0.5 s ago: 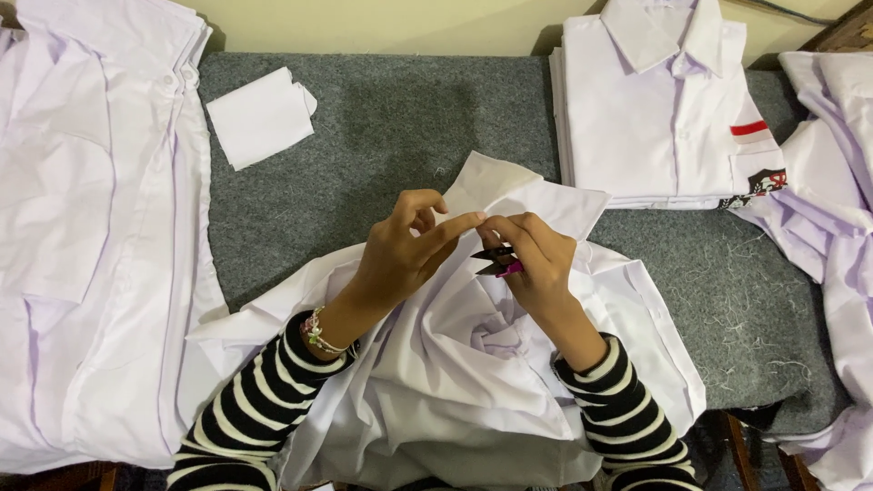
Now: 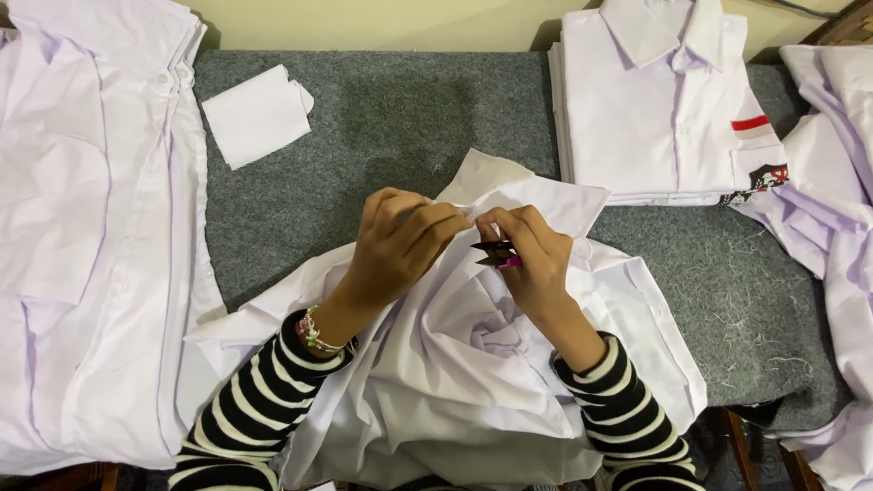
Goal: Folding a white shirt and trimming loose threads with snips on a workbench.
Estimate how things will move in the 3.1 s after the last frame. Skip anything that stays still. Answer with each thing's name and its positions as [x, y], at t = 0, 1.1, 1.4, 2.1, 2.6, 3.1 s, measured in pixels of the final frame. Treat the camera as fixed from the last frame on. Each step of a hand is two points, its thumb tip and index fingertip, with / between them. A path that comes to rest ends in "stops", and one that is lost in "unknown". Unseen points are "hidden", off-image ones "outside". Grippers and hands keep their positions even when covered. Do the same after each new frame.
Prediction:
black and pink thread snips: [499, 254] [510, 241] [515, 217] [478, 198] stops
left hand: [460, 218]/[469, 218] [460, 207]/[463, 211] [446, 204]/[449, 202] [443, 200]/[445, 201] [444, 201]/[446, 203] [451, 210]/[448, 203]
right hand: [483, 216]/[483, 216] [471, 220]/[475, 218] [509, 217]/[502, 191] [474, 206]/[486, 174] [474, 205]/[482, 180] [480, 204]/[482, 184]

